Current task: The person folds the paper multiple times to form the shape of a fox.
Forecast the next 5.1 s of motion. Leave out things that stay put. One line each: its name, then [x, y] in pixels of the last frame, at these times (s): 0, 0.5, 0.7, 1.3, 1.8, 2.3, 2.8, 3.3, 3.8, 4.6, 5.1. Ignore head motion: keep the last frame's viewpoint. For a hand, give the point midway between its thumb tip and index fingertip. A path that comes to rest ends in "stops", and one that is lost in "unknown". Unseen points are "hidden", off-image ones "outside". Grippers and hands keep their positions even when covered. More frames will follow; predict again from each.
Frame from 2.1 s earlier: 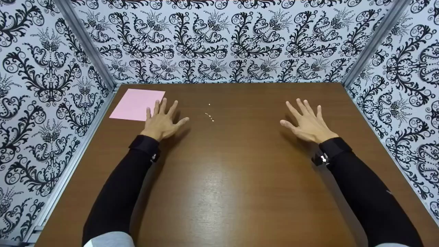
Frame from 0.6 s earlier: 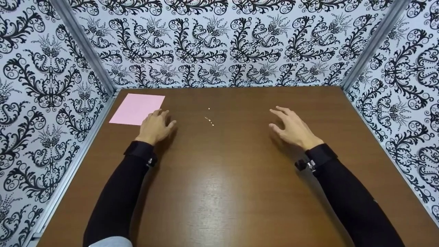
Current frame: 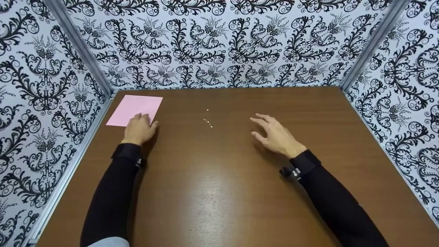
pink square paper: [135, 110] [135, 110] [138, 112] [163, 111] [186, 111] [204, 113] [214, 119] [226, 127] [229, 132] stops
left hand: [154, 123] [151, 127] [155, 128] [175, 131] [196, 133] [211, 136] [221, 141] [231, 151] [235, 153] [226, 149] [227, 148]
right hand: [253, 127] [243, 130] [242, 130] [242, 131] [241, 132] [241, 134] [239, 137] [241, 142] [242, 147] [241, 155] [240, 162]

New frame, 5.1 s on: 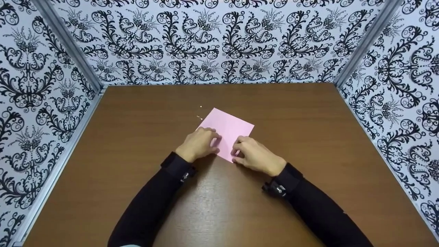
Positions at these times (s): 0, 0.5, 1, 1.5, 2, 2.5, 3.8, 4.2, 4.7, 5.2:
pink square paper: [224, 133] [225, 135] [226, 136] [225, 139] [225, 139] [225, 139] [225, 136] [225, 136] [226, 140] [231, 142]
left hand: [221, 146] [222, 149] [220, 129] [220, 121] [221, 125] [222, 122] [221, 109] [224, 112] [227, 125] [230, 141]

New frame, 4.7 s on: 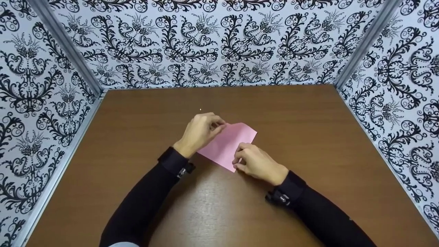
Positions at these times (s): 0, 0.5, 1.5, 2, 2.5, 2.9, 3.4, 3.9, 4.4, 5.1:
left hand: [227, 128] [229, 144] [230, 160] [231, 163] [231, 164] [231, 164] [230, 163] [231, 164] [231, 164] [234, 166]

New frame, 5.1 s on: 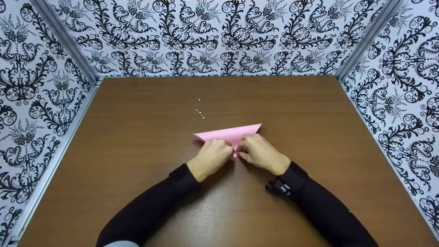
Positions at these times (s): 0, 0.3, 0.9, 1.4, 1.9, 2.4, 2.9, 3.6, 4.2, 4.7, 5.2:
left hand: [233, 157] [232, 156] [229, 157] [230, 159] [230, 160] [230, 161] [230, 161] [230, 162] [227, 163] stops
right hand: [238, 157] [238, 157] [238, 156] [238, 156] [239, 156] [236, 154] [236, 155] [237, 150] [234, 144] [231, 137] [230, 131]

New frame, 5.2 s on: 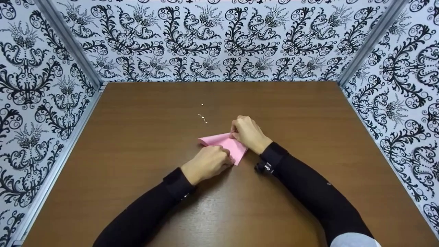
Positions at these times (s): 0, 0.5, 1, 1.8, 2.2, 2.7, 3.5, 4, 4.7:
right hand: [233, 136] [231, 133] [233, 133] [234, 133] [234, 133] [235, 132] [247, 131] [259, 130] [268, 128]

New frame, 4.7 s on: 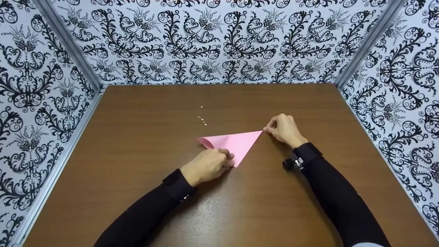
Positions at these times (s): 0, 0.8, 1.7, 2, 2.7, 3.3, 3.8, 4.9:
left hand: [228, 170] [231, 169] [232, 165] [228, 157] [228, 146] [227, 146] [223, 144] [207, 146]
right hand: [267, 130] [245, 147] [240, 156] stops

